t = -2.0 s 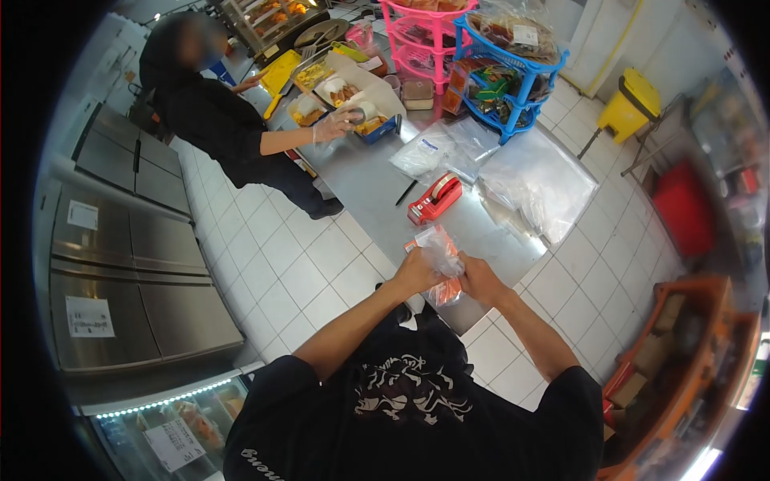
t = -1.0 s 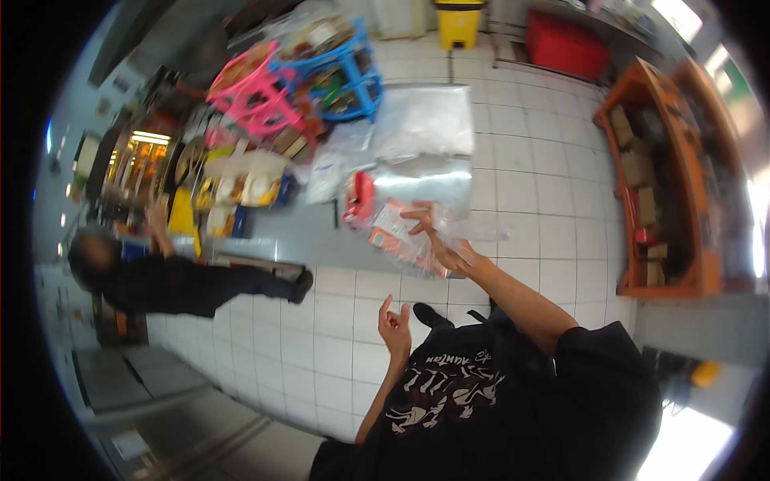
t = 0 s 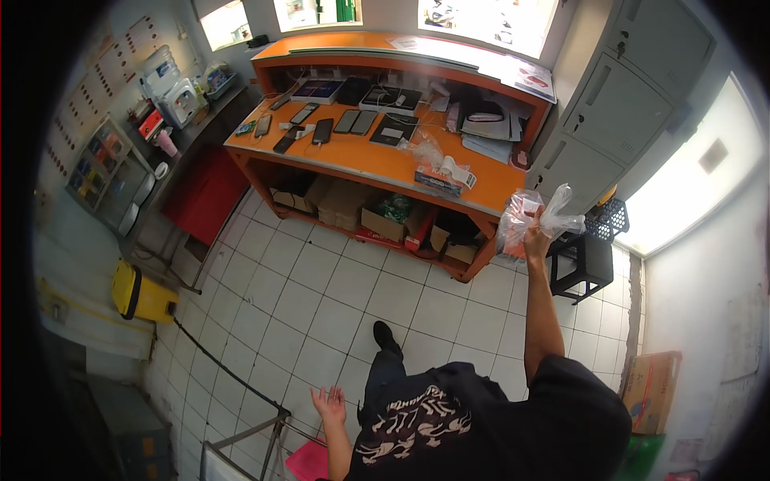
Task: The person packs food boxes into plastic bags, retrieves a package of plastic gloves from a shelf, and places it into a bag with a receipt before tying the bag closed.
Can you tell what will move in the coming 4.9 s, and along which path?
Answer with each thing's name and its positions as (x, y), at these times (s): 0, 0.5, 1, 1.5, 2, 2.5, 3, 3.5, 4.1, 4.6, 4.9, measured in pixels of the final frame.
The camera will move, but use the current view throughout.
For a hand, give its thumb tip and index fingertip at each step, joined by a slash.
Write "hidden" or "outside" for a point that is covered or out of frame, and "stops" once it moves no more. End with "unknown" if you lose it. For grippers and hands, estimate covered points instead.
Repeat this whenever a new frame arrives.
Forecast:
bagged orange food box: (520, 226) (513, 192) (500, 179) (491, 170) stops
bagged orange food box: (442, 177) (442, 177) (450, 166) (458, 164) stops
left hand: (312, 382)/(324, 381) (421, 190)/(414, 187) (431, 154)/(426, 158) (434, 155)/(434, 158) (417, 177)/(417, 182) (394, 211)/(393, 217) (372, 245)/(369, 244) (300, 231)/(294, 231) (292, 210)/(289, 215) (301, 212)/(303, 213) (305, 206)/(307, 207)
right hand: (538, 208)/(527, 213) (525, 157)/(517, 171) (512, 159)/(508, 165) (488, 163)/(506, 171) (428, 271)/(445, 285) (379, 324)/(383, 342) (353, 365)/(354, 378) (354, 369)/(348, 373) (332, 311)/(338, 323) (321, 268)/(324, 280) (314, 265)/(316, 277)

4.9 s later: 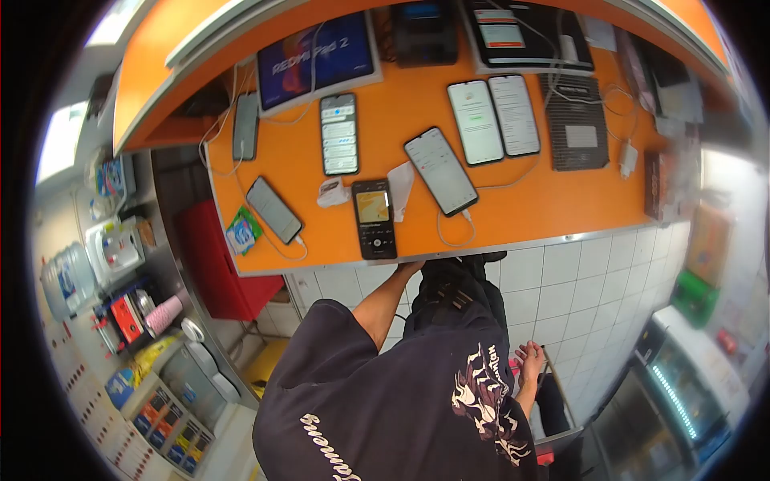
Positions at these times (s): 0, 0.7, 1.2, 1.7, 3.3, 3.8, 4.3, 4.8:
left hand: (428, 241)/(424, 233) (443, 254)/(436, 252) (493, 293)/(487, 286) (526, 345)/(527, 336) (459, 399)/(461, 395) (502, 458)/(507, 452) (492, 470)/(496, 469) (517, 456)/(524, 456)
right hand: (529, 339)/(529, 339) (472, 365)/(470, 364) (459, 386)/(453, 382) (421, 393)/(419, 389) (390, 443)/(387, 437) (401, 445)/(398, 441) (494, 478)/outside (500, 478)/outside

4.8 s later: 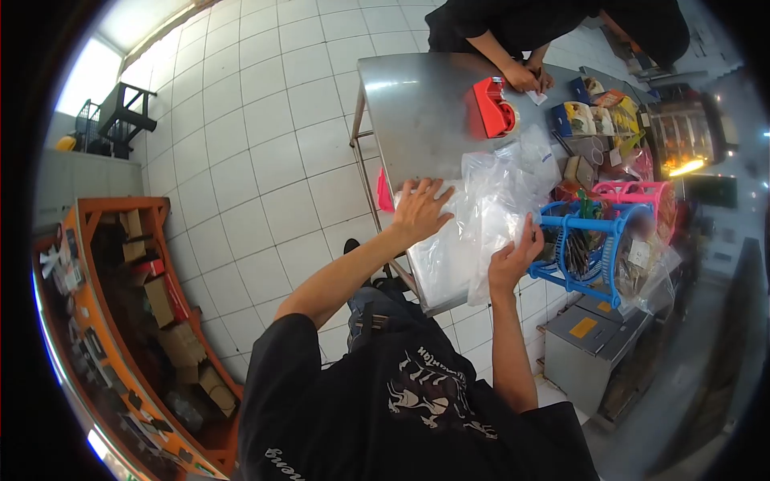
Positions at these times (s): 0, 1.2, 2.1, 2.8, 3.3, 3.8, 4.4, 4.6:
large clear plastic bag: (496, 222) (488, 216) (559, 231) (294, 260) (229, 201) (268, 189) (327, 98) (397, 71)
left hand: (445, 207)/(449, 186) (448, 204)/(452, 191) (598, 135)/(592, 123) (193, 224)/(169, 221) (139, 139)/(130, 144) (237, 145)/(238, 134) (295, 66)/(288, 59) (301, 34)/(310, 25)
right hand: (516, 243)/(530, 211) (446, 238)/(451, 217) (421, 228)/(465, 208) (489, 257)/(465, 245) (316, 209)/(309, 204) (289, 153)/(292, 153) (383, 116)/(391, 125) (491, 113)/(492, 121)

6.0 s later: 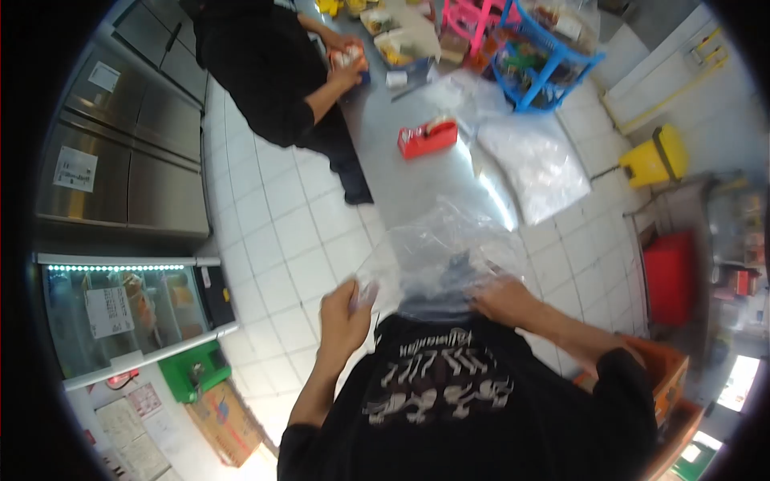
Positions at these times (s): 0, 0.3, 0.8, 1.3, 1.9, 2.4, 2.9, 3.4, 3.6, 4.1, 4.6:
large clear plastic bag: (439, 259) (447, 286) (450, 258) (464, 242) (497, 205) (501, 219) (474, 231) (453, 221) (456, 220) (463, 235) (456, 197)
orange and blue Mang Katsu food box: (348, 60) (348, 60) (348, 60) (348, 60) (348, 60) (348, 60) (348, 60) (386, 147) (377, 162) (421, 195) (463, 209)
left hand: (367, 275)/(360, 288) (356, 293)/(378, 289) (344, 268)/(346, 261) (327, 266)/(328, 259) (425, 277)/(409, 259) (441, 260)/(438, 245) (430, 251)/(418, 241) (418, 234)/(401, 225) (418, 223)/(409, 219) (404, 209)/(408, 213) (398, 183)/(398, 185)
right hand: (480, 297)/(475, 288) (502, 299)/(512, 298) (552, 259)/(550, 240) (573, 197)/(552, 187) (556, 179)/(550, 172) (530, 190)/(517, 177) (388, 174)/(389, 133) (356, 158)/(362, 109) (357, 175)/(342, 130) (441, 212)/(396, 157) (455, 222)/(426, 201)

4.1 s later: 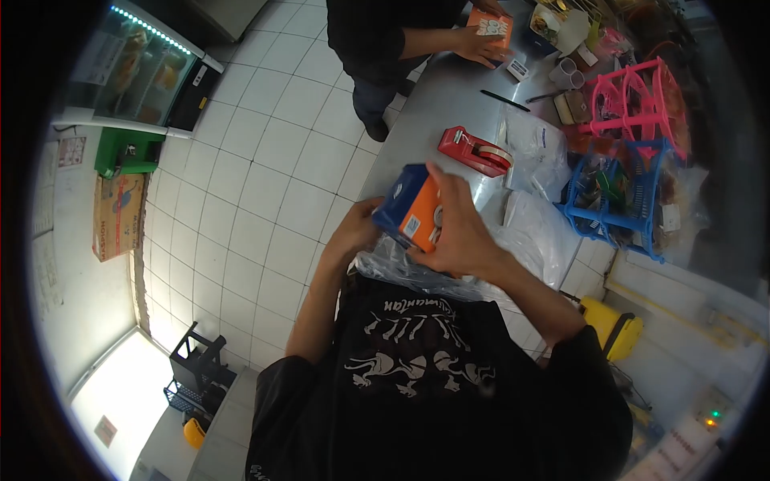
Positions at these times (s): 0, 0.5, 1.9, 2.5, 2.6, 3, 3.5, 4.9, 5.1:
large clear plastic bag: (415, 267) (411, 236) (423, 257) (436, 273) (437, 272) (432, 273) (429, 277) (413, 306) (415, 302)
orange and blue Mang Katsu food box: (415, 209) (441, 240) stops
left hand: (391, 198)/(392, 201) (407, 188)/(406, 183) (397, 237)/(388, 234) (380, 233)/(372, 222) (378, 230)/(370, 218) (370, 230)/(362, 215) (355, 207)/(361, 226) (289, 231)/(304, 243) (291, 231)/(304, 244)
right hand: (416, 242)/(430, 162) (421, 242)/(416, 203) (533, 185)/(542, 182) (524, 186)/(540, 184) (524, 186)/(540, 183) (524, 186)/(539, 183) (524, 188)/(540, 182) (592, 150)/(600, 152) (587, 154)/(591, 160)

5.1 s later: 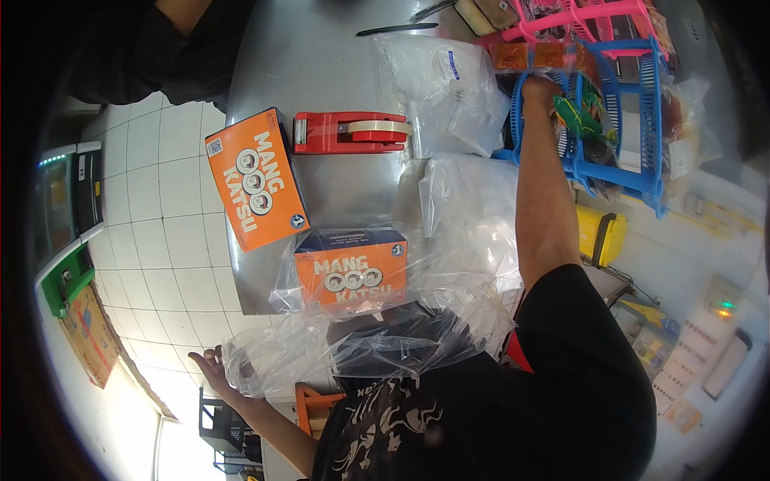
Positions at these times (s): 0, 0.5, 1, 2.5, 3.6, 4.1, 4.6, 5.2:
large clear plastic bag: (367, 325) (368, 323) (364, 319) (369, 287) stops
small clear plastic bag: hidden (495, 110) (500, 135) (330, 405) (316, 480) outside (419, 465) (401, 456)
left hand: (192, 349)/(213, 349) (187, 338)/(209, 346) (176, 336)/(198, 342) (288, 443)/(285, 425) outside/(268, 465) outside outside (349, 450)/(347, 452)
right hand: (528, 68)/(535, 74) (517, 103)/(521, 88) (521, 163)/(549, 130) (440, 101)/(436, 63) (468, 275)/(465, 202) (489, 444)/(472, 383) (501, 443)/(541, 334) (392, 472)/(459, 401)

